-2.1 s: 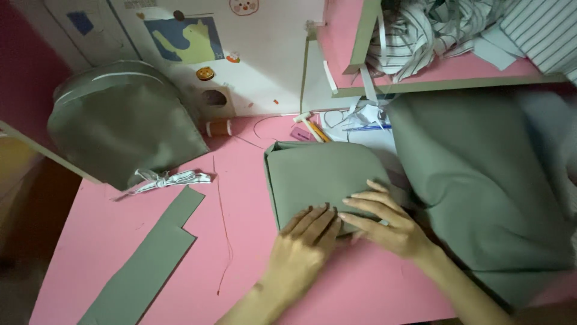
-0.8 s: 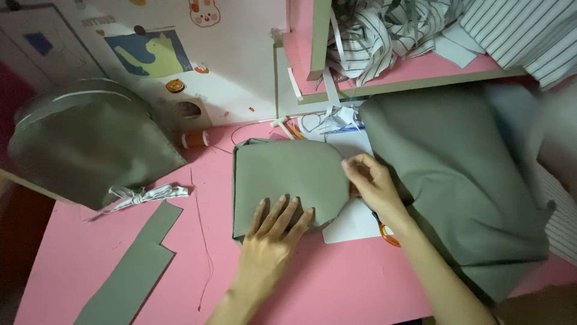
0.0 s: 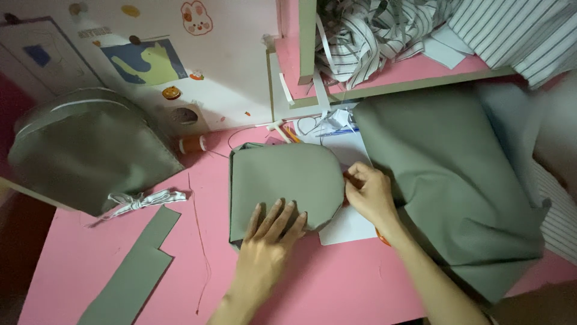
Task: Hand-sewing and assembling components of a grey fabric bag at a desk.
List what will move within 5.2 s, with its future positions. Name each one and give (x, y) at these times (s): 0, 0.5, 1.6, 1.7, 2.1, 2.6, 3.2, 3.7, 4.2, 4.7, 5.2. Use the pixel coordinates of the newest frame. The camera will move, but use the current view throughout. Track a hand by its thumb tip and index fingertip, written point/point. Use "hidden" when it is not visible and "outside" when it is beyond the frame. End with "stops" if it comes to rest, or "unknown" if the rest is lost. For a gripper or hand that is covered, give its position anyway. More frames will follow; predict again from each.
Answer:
grey fabric bag with an open seam: (285, 190) (286, 189) (282, 182) (287, 182) (291, 189) (295, 192) (288, 194) (293, 192) (288, 189) (272, 204) (263, 201)
left hand: (300, 234)/(304, 216) (286, 237)/(303, 222) (216, 185)/(214, 182) (227, 185)/(227, 181) (238, 187)/(237, 184) (242, 190)/(240, 187) (244, 186)/(242, 184) (244, 188)/(243, 186) (236, 187)/(236, 185) (225, 201)/(222, 196) (217, 195)/(213, 187)
right hand: (348, 180)/(347, 180) (335, 196)/(331, 195) (366, 191)/(350, 156) (357, 188)/(351, 152) (336, 179)/(343, 158) (328, 163)/(334, 143) (325, 142)/(324, 146) (350, 141)/(338, 143) (318, 184)/(324, 154) (353, 231)/(301, 184) (319, 220)/(308, 177)

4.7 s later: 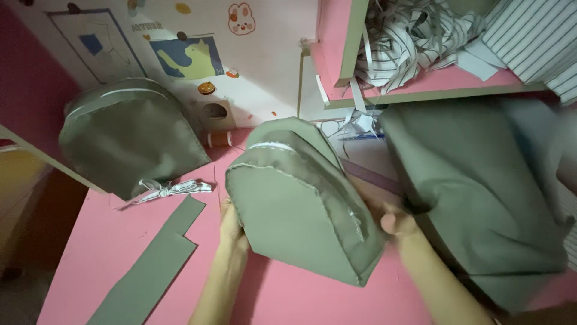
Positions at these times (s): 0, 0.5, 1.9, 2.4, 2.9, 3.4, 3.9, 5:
grey fabric bag with an open seam: (302, 200) (290, 197) (305, 207) (307, 205) (309, 205) (310, 205) (301, 208) (263, 195)
sewing needle with red thread: (217, 191) (217, 191) (217, 191) (217, 191) (217, 191) (216, 207) (319, 206) (447, 148)
left hand: (249, 197)/(247, 191) (242, 190)/(239, 182) (212, 184)/(212, 185) (211, 177)/(213, 174) (223, 175)/(222, 173) (223, 181)/(219, 169) (319, 211)/(318, 208) (237, 218)/(238, 226)
right hand: (384, 231)/(331, 184) (343, 221)/(335, 178) (336, 184)/(334, 166) (336, 182)/(335, 166) (338, 180)/(338, 164) (342, 176)/(342, 159) (329, 215)/(327, 206) (447, 149)/(442, 147)

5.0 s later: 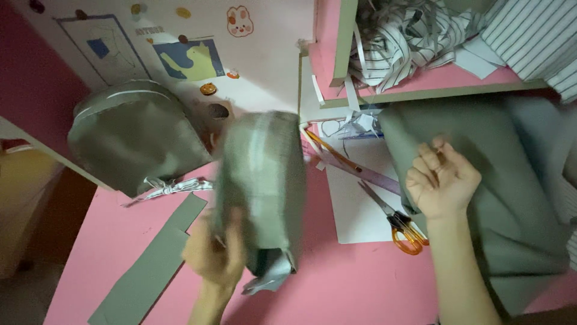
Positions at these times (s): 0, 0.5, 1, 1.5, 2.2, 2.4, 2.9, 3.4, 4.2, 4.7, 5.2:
grey fabric bag with an open seam: (260, 194) (255, 200) (265, 198) (256, 191) (263, 192) (276, 193) (270, 195) (269, 194) (259, 195) (261, 192) (262, 180)
sewing needle with red thread: (440, 149) (392, 152) (334, 179) (339, 179) (342, 175) (337, 174) (335, 169) (326, 191) (318, 205) stops
left hand: (233, 215)/(235, 223) (217, 214)/(213, 204) (263, 218)/(252, 206) (229, 221)/(208, 213) (226, 154)/(211, 162) (243, 176)/(222, 155) (309, 227)/(317, 224) (322, 232)/(327, 224) (311, 229)/(313, 225) (314, 231)/(296, 228) (293, 207)/(294, 211)
right hand: (444, 150)/(439, 147) (392, 164)/(385, 166) (338, 187)/(338, 191) (339, 182)/(341, 187) (356, 172)/(351, 173) (349, 175)/(345, 176) (342, 181)/(338, 165) (327, 197)/(324, 192) (320, 208)/(316, 206) stops

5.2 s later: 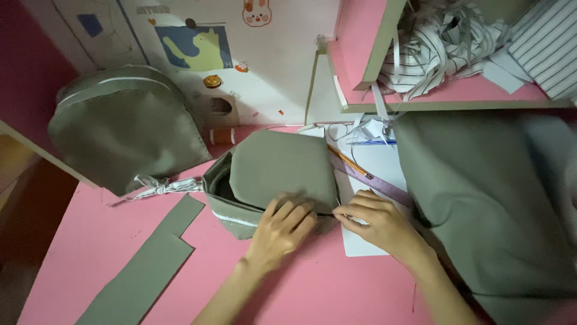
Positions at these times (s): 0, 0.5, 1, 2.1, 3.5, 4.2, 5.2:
grey fabric bag with an open seam: (275, 182) (276, 181) (283, 181) (279, 180) (261, 184) stops
sewing needle with red thread: (331, 214) (327, 217) (330, 210) (326, 217) (319, 208) (321, 214) (314, 216)
left hand: (310, 214)/(311, 217) (305, 214)/(310, 210) (219, 171)/(223, 168) (319, 228)/(309, 223) (303, 217)/(303, 223) (302, 214)/(302, 220) (303, 215)/(306, 216)
right hand: (338, 215)/(337, 215) (335, 217)/(335, 216) (336, 209)/(334, 212) (333, 217)/(330, 218) (321, 223)/(319, 215) (321, 219)/(321, 212) (322, 216)/(318, 217)

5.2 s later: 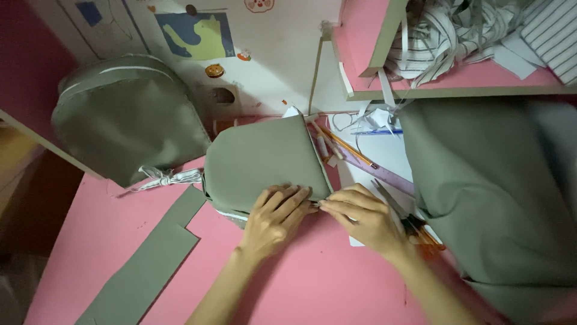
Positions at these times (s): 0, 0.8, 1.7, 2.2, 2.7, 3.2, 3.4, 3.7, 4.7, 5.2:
sewing needle with red thread: (318, 204) (316, 202) (321, 198) (325, 199) (354, 174) (327, 192) (325, 186) (326, 190) stops
right hand: (326, 204)/(322, 205) (325, 202)/(323, 202) (324, 199)/(326, 198) (329, 199)/(329, 198) (351, 187)/(354, 175) (338, 188)/(330, 194) (334, 185)/(330, 199) (341, 194)/(337, 205) (337, 199)/(333, 202) (330, 198)/(338, 208)

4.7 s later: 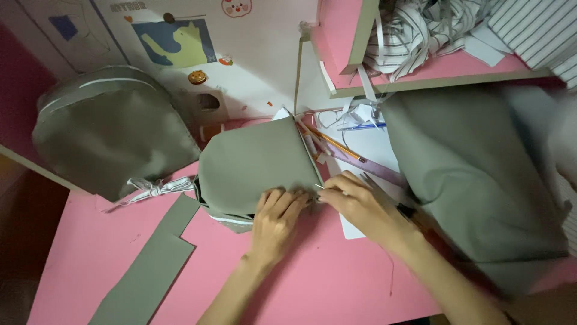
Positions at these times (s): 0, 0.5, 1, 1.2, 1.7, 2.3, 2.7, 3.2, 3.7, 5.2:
sewing needle with red thread: (319, 188) (319, 189) (320, 183) (319, 193) (322, 191) (319, 194) (317, 194) (331, 179) (330, 191) (326, 203)
right hand: (327, 193)/(324, 197) (321, 193)/(329, 203) (325, 193)/(324, 192) (324, 196)/(322, 191) (321, 201)/(322, 187) (331, 192)/(321, 193) (328, 190)/(321, 197) (339, 181)/(332, 177) (336, 193)/(333, 190) (334, 207)/(330, 208)

